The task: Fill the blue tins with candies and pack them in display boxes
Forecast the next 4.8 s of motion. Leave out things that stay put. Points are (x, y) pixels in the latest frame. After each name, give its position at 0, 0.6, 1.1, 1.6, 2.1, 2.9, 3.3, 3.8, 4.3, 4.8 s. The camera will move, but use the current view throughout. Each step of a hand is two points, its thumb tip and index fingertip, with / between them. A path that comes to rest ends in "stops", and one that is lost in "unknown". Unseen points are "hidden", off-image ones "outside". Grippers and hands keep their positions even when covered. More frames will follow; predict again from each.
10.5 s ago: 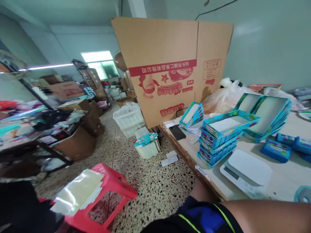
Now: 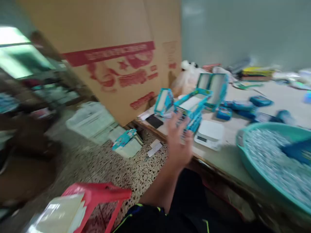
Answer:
blue candy tin: (299, 151) (299, 151) (299, 151) (299, 151) (299, 151) (308, 134) (301, 134) (285, 129) (288, 130) (292, 131)

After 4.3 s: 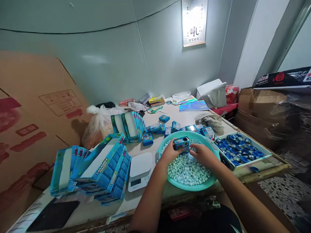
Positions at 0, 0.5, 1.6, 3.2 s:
right hand: (189, 150)/(188, 150) (192, 120)/(190, 124) (192, 126)/(192, 129) (184, 133)/(182, 137)

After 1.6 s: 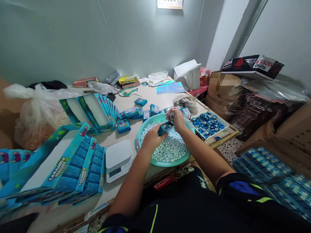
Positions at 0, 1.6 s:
left hand: (168, 134)/(165, 124) (165, 132)/(161, 129)
right hand: (171, 110)/(170, 113) (162, 118)/(161, 122)

